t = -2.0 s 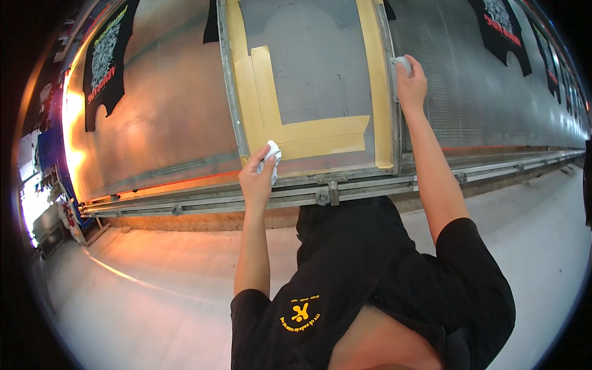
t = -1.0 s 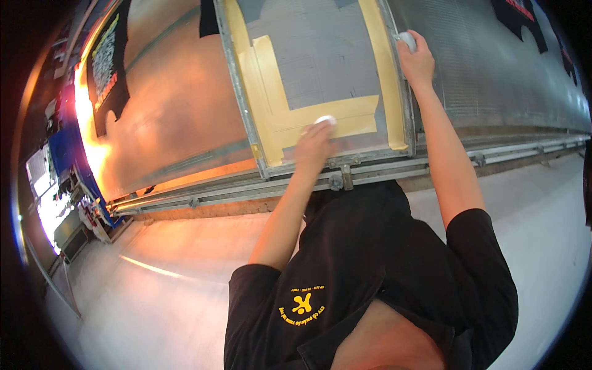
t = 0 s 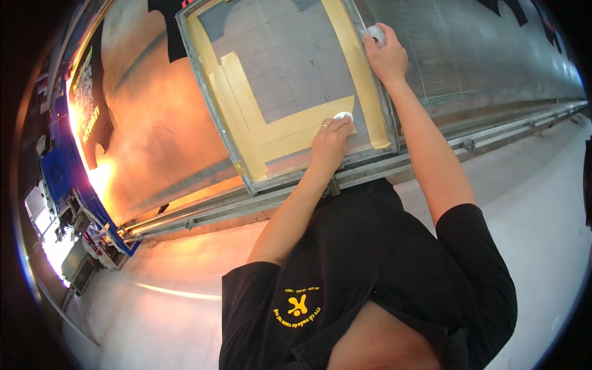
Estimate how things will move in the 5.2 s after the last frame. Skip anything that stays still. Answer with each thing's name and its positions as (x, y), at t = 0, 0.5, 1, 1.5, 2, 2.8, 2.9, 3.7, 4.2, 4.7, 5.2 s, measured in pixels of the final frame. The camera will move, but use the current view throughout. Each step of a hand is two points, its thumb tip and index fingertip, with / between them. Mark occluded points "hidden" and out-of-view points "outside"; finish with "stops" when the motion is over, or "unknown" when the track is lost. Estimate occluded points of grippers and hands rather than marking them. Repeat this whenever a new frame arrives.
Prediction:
metal screen-printing frame with yellow tape: (289, 83) (281, 73) (276, 26) (370, 116) (259, 301) (347, 339) (344, 347) hidden (104, 347) (80, 244) (81, 220)
crumpled white cloth: (343, 118) (267, 152) (259, 179) (245, 251) (225, 288) (187, 277) (190, 276) (186, 269) (180, 273) (172, 260) (150, 254)
left hand: (345, 134)/(351, 125) (263, 154)/(260, 147) (240, 163)/(254, 167) (218, 243)/(234, 225) (203, 285)/(212, 272) (180, 272)/(183, 272) (184, 270)/(187, 271) (184, 266)/(184, 263) (179, 271)/(180, 267) (168, 258)/(171, 256) (147, 254)/(149, 252)
right hand: (370, 37)/(379, 28) (369, 40)/(376, 25) (465, 13)/(453, 3) (527, 153)/(519, 140) (405, 320)/(415, 300) (349, 365)/(373, 345) (345, 367)/(368, 347) outside (161, 368)/(162, 363) (100, 305)/(99, 291) (69, 234)/(70, 225)

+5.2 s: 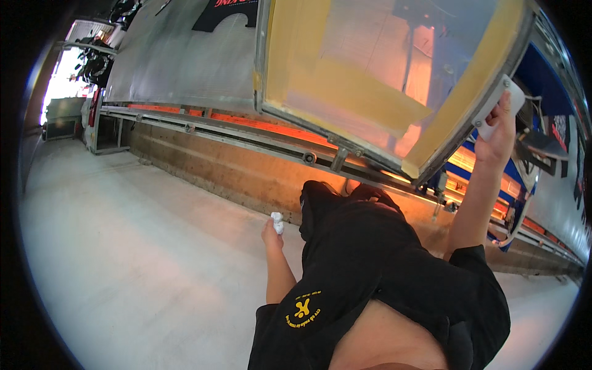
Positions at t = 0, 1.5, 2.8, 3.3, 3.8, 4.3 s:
metal screen-printing frame with yellow tape: (388, 65) (335, 84) (335, 80) (330, 81) (337, 76) (359, 72)
crumpled white cloth: (277, 222) (310, 106) (298, 68) (318, 112) (301, 111) (271, 126)
left hand: (271, 220)/(273, 218) (312, 117)/(315, 112) (298, 77)/(301, 75) (317, 121)/(322, 118) (299, 116)/(301, 113) (268, 120)/(266, 115)
right hand: (507, 97)/(496, 86) (398, 86)/(408, 89) (393, 85)/(400, 94) (393, 86)/(402, 93) (392, 83)/(402, 81) (425, 67)/(431, 64)

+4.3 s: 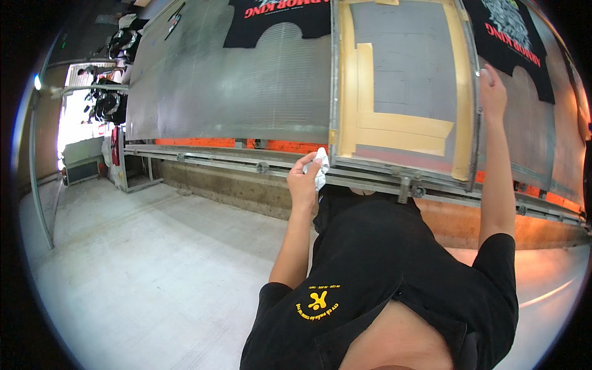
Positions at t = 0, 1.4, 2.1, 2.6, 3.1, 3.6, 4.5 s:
metal screen-printing frame with yellow tape: (405, 85) (382, 68) (381, 72) (382, 74) (369, 61) (229, 70) (238, 71)
crumpled white cloth: (319, 166) (332, 76) (414, 127) (398, 129) (294, 132) (195, 128) (220, 113)
left hand: (315, 161)/(311, 154) (323, 81)/(331, 70) (400, 142)/(412, 133) (384, 142)/(398, 132) (292, 131)/(289, 124) (194, 129)/(195, 124) (225, 125)/(229, 119)
right hand: (478, 73)/(482, 68) (468, 72)/(476, 67) (463, 72)/(472, 65) (467, 71)/(474, 65) (466, 50)/(471, 45) (310, 44)/(322, 34) (299, 49)/(313, 38)

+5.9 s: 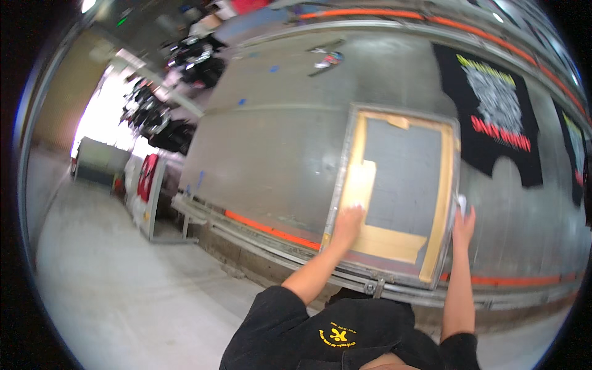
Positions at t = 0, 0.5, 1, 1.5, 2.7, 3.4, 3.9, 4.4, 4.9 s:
metal screen-printing frame with yellow tape: (396, 192) (403, 189) (295, 153) (155, 161) (164, 129) (208, 59) (232, 46) (218, 44) (182, 67)
crumpled white cloth: (355, 205) (303, 249) (234, 292) (199, 274) (144, 193) (172, 120) (204, 61) (227, 49) (249, 44)
left hand: (356, 216)/(360, 212) (298, 243)/(299, 237) (231, 288)/(232, 286) (196, 273)/(197, 270) (142, 192)/(144, 191) (172, 117)/(174, 118) (202, 63)/(204, 61) (229, 47)/(231, 47) (249, 43)/(253, 44)
right hand: (458, 214)/(470, 208) (444, 260)/(449, 256) (330, 252)/(325, 230) (183, 197)/(189, 194) (164, 154)/(169, 152) (190, 80)/(197, 79) (200, 68)/(203, 70) (194, 64)/(197, 68) (181, 71)/(181, 76)

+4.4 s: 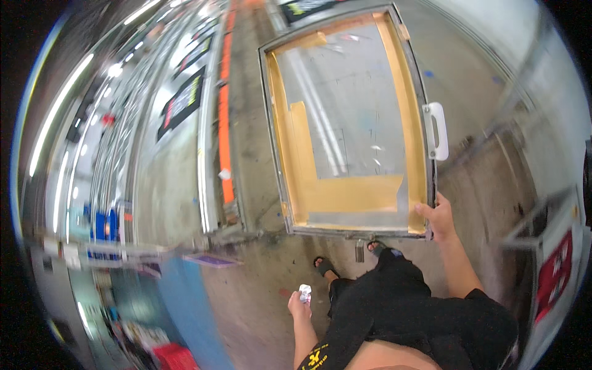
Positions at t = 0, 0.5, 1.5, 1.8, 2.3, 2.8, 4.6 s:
metal screen-printing frame with yellow tape: (347, 125) (450, 239) (443, 228) (437, 215) (435, 214) (435, 214) hidden
crumpled white cloth: (304, 293) (285, 244) (357, 228) (380, 218) (380, 223) (380, 223) hidden
left hand: (299, 291)/(297, 289) (284, 243)/(283, 238) (350, 228)/(347, 217) (377, 221)/(374, 209) (343, 213)/(353, 211) (269, 192)/(288, 185) (237, 73)/(239, 67)
right hand: (418, 207)/(421, 193) (430, 318)/(440, 312) (432, 296)/(434, 292) (440, 271)/(434, 274) (504, 270)/(501, 258) (294, 195)/(299, 194) (243, 62)/(235, 71)

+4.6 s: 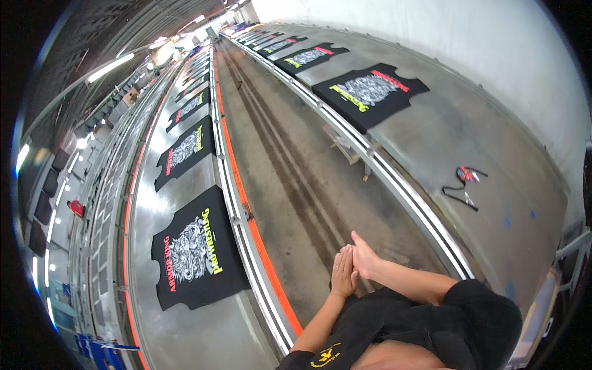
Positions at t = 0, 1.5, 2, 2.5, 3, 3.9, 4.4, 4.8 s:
left hand: (357, 263)/(349, 246) (280, 115)/(281, 117) (305, 83)/(306, 88) (317, 89)/(313, 95) (315, 91)/(309, 91) (322, 87)/(323, 90) stops
right hand: (352, 232)/(335, 248) (365, 114)/(364, 123) (370, 134)/(366, 136) (348, 99)/(346, 104) (369, 112)/(364, 117) (351, 103)/(353, 108) (346, 105)/(345, 110) (345, 106)/(343, 107)

